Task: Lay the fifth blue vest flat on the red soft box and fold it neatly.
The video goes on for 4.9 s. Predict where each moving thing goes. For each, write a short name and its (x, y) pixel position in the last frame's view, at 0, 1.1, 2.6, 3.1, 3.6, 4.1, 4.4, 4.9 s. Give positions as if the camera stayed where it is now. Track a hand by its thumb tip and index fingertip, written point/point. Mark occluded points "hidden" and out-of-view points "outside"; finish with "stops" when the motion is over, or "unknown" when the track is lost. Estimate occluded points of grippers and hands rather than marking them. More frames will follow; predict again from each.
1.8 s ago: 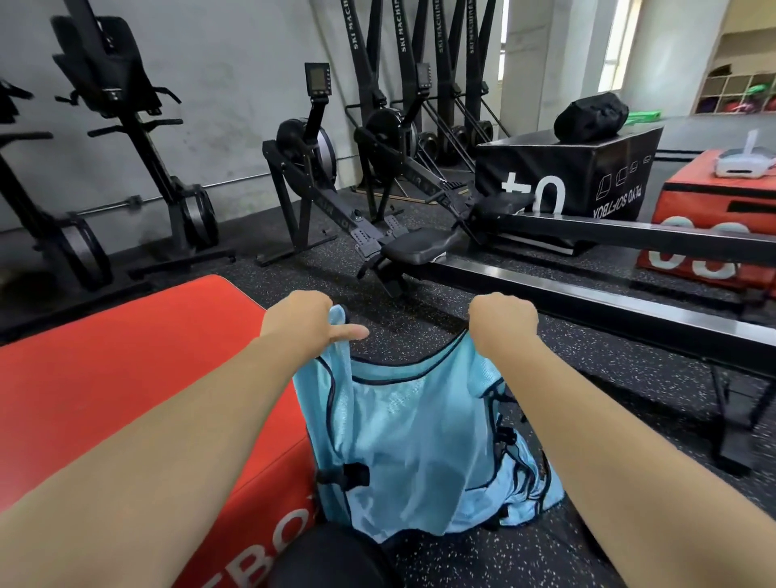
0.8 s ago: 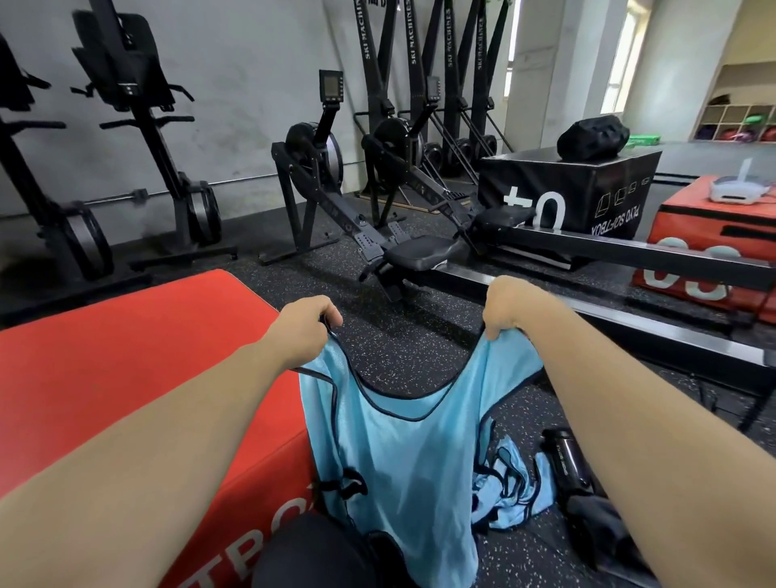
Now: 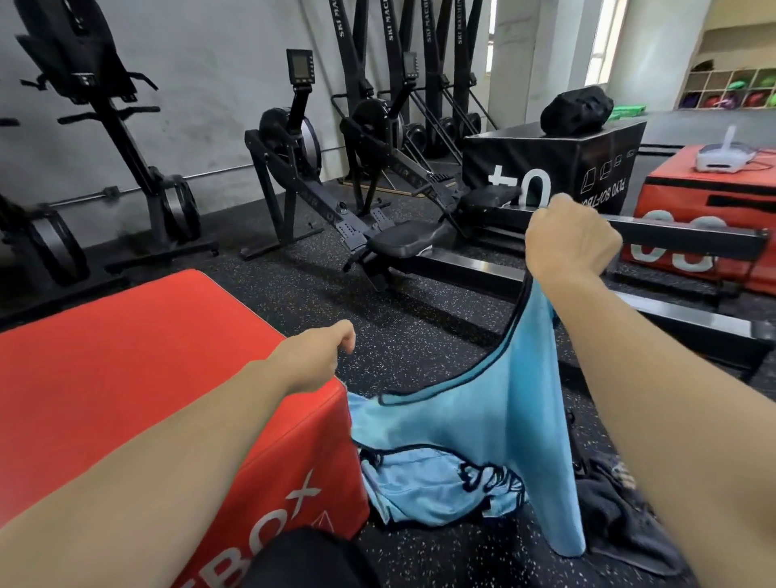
light blue vest with black trim: (503, 418) (477, 385) (482, 424) (470, 399) (466, 369) (421, 277) (340, 254) (236, 308)
left hand: (323, 353)/(346, 353) (426, 355)/(435, 354) (339, 301)/(341, 296) (376, 242)/(369, 250) (372, 237)/(383, 241) (325, 135)/(335, 138) (230, 154)/(241, 158) (62, 208)/(80, 211)
right hand: (560, 203)/(560, 213) (536, 132)/(538, 158) (591, 194)/(594, 209) (552, 238)/(557, 254) (529, 233)/(535, 246) (485, 153)/(486, 162) (307, 162)/(308, 168) (145, 198)/(154, 198)

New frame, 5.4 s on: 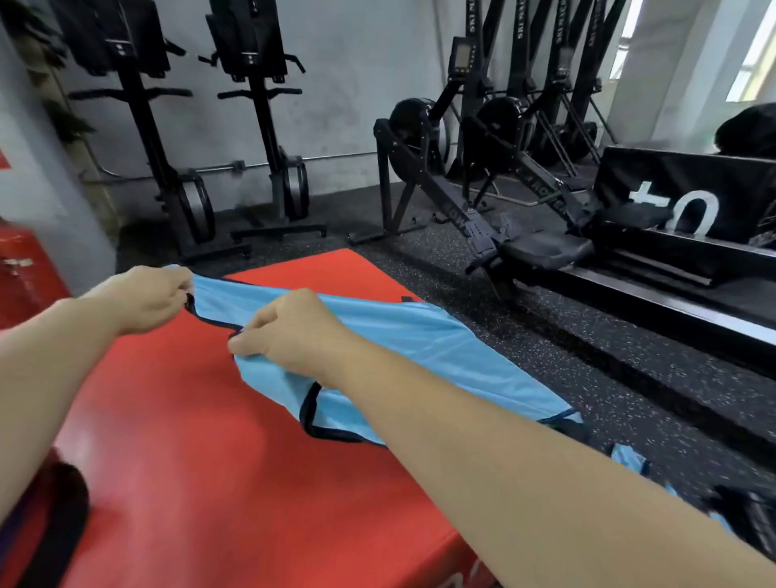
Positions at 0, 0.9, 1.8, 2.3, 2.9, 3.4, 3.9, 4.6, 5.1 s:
light blue vest with black trim: (394, 346) (347, 393) (317, 423) (320, 426) (336, 428) (342, 434) (360, 405) (349, 399) (337, 406)
left hand: (173, 294)/(180, 302) (339, 443)/(321, 408) (343, 519)/(343, 456) (379, 492)/(372, 481) (330, 526)/(316, 497) (385, 423)/(370, 426) (340, 359)/(346, 335) (314, 347)/(295, 324) (273, 351)/(260, 323)
right hand: (239, 347)/(257, 354) (460, 414)/(459, 399) (506, 420)/(506, 424) (524, 399)/(516, 384) (562, 416)/(560, 410) (509, 361)/(507, 358) (421, 292)/(433, 296) (446, 299)/(438, 303) (447, 301)/(451, 302)

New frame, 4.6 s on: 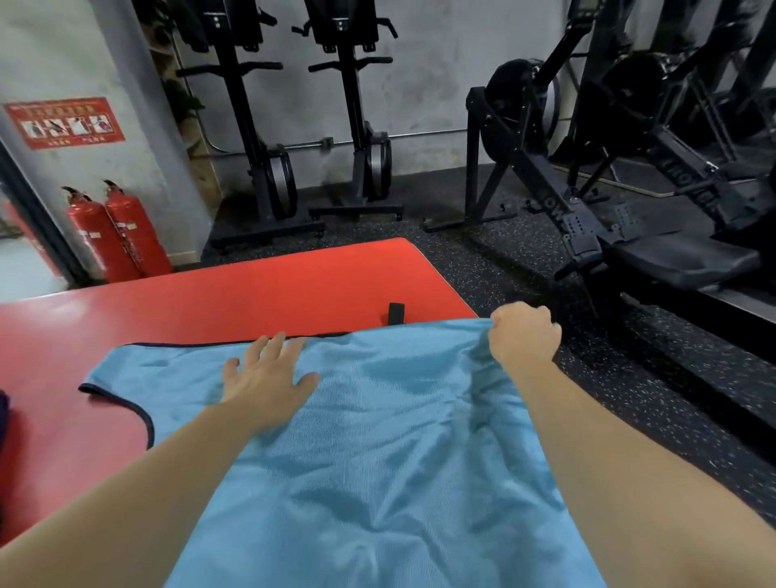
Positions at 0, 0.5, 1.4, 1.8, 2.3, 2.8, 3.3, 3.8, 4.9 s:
light blue vest with black trim: (352, 443) (338, 445) (289, 468) (288, 552) (279, 567) (302, 460) (283, 464) (300, 440) (235, 521)
left hand: (316, 367)/(303, 333) (274, 361)/(268, 323) (245, 363)/(218, 379) (203, 483)/(207, 440) (185, 429)/(194, 427) (240, 378)/(237, 355) (248, 405)/(203, 377) (291, 379)/(267, 340) outside/(139, 569)
right hand: (509, 324)/(497, 327) (512, 327)/(518, 328) (410, 333)/(427, 329) (470, 399)/(459, 366) (469, 371)/(462, 370) (396, 349)/(398, 321) (360, 376)/(384, 336) (382, 337)/(401, 311) (447, 554)/(485, 469)

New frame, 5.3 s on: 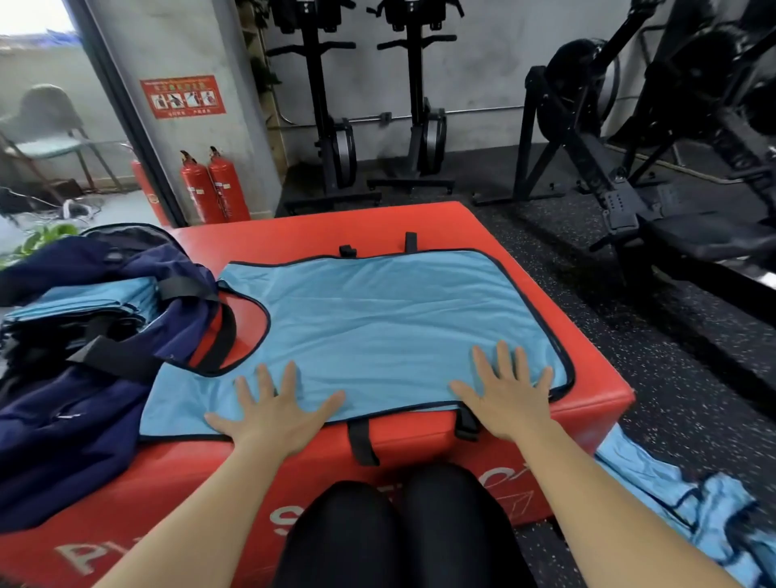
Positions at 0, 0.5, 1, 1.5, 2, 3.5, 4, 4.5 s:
light blue vest with black trim: (364, 333) (364, 330) (376, 337) (380, 334) (377, 330) (381, 363) (372, 362) (368, 363)
left hand: (343, 391)/(292, 363) (398, 357)/(373, 326) (341, 285)/(338, 273) (315, 265)/(315, 262) (309, 260)/(312, 258) (278, 405)/(282, 402) (343, 349)/(328, 380) (345, 363)/(346, 375)
right hand: (456, 382)/(478, 346) (398, 350)/(416, 318) (424, 264)/(431, 267) (454, 259)/(454, 252) (459, 247)/(455, 242) (536, 370)/(527, 364) (443, 328)/(439, 338) (446, 385)/(457, 394)

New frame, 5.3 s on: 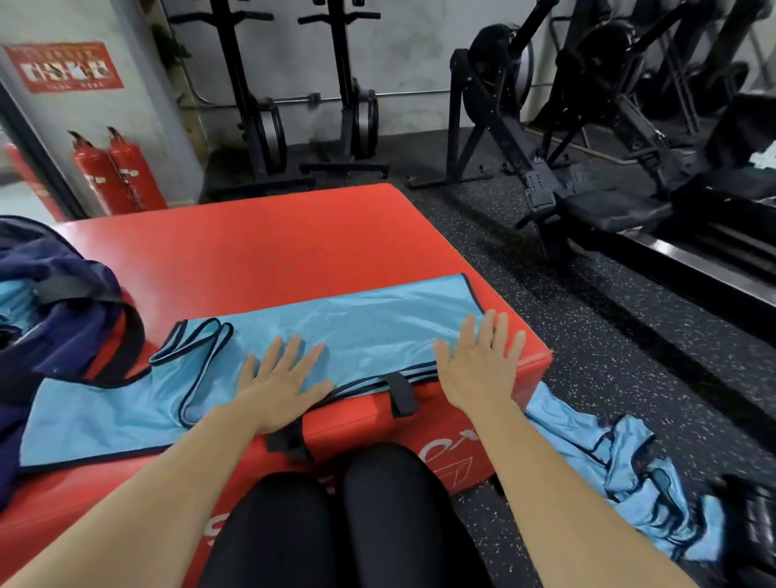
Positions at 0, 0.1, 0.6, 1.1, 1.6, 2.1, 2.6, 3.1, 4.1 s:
light blue vest with black trim: (297, 354) (297, 352) (323, 347) (332, 343) (332, 343) (324, 350) (317, 353) (322, 350) (325, 352)
left hand: (329, 382)/(321, 340) (329, 384)/(321, 342) (363, 370)/(351, 330) (293, 346)/(282, 306) (208, 328)/(195, 335) (109, 348)/(140, 337) (66, 385)/(116, 390) (78, 405)/(63, 444) (129, 438)/(136, 407)
right hand: (441, 337)/(474, 311) (416, 335)/(442, 304) (442, 331)/(457, 304) (343, 330)/(356, 294) (247, 391)/(269, 348) (256, 390)/(269, 348) (255, 391)/(269, 349) (213, 400)/(239, 356) (207, 426)/(234, 370)

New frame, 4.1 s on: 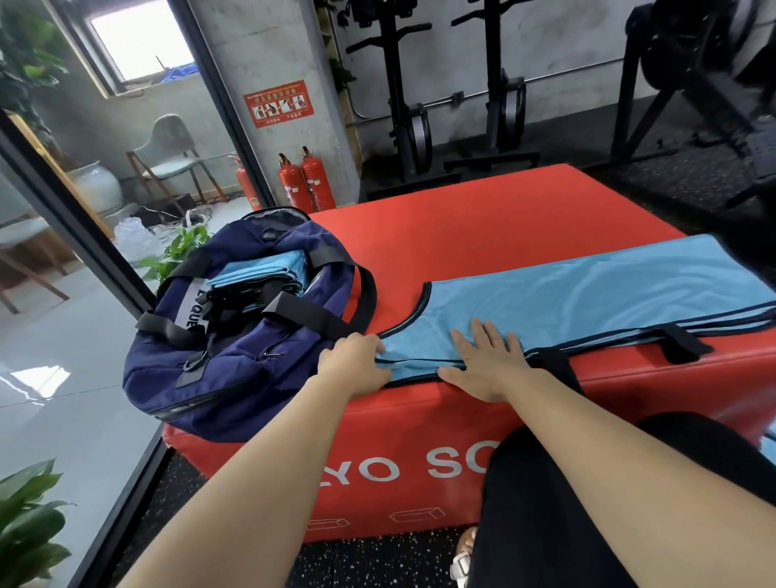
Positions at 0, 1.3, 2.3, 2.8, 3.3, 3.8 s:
light blue vest with black trim: (546, 313) (532, 313) (516, 314) (532, 312) (540, 313) (547, 309)
left hand: (383, 368)/(382, 347) (423, 362)/(409, 328) (569, 323)/(554, 296) (525, 310)/(503, 282) (372, 370)/(331, 361) (371, 338)/(362, 335)
right hand: (442, 367)/(454, 326) (459, 369)/(466, 332) (622, 320)/(634, 293) (622, 320)/(634, 289) (454, 381)/(455, 339) (450, 375)/(456, 337)

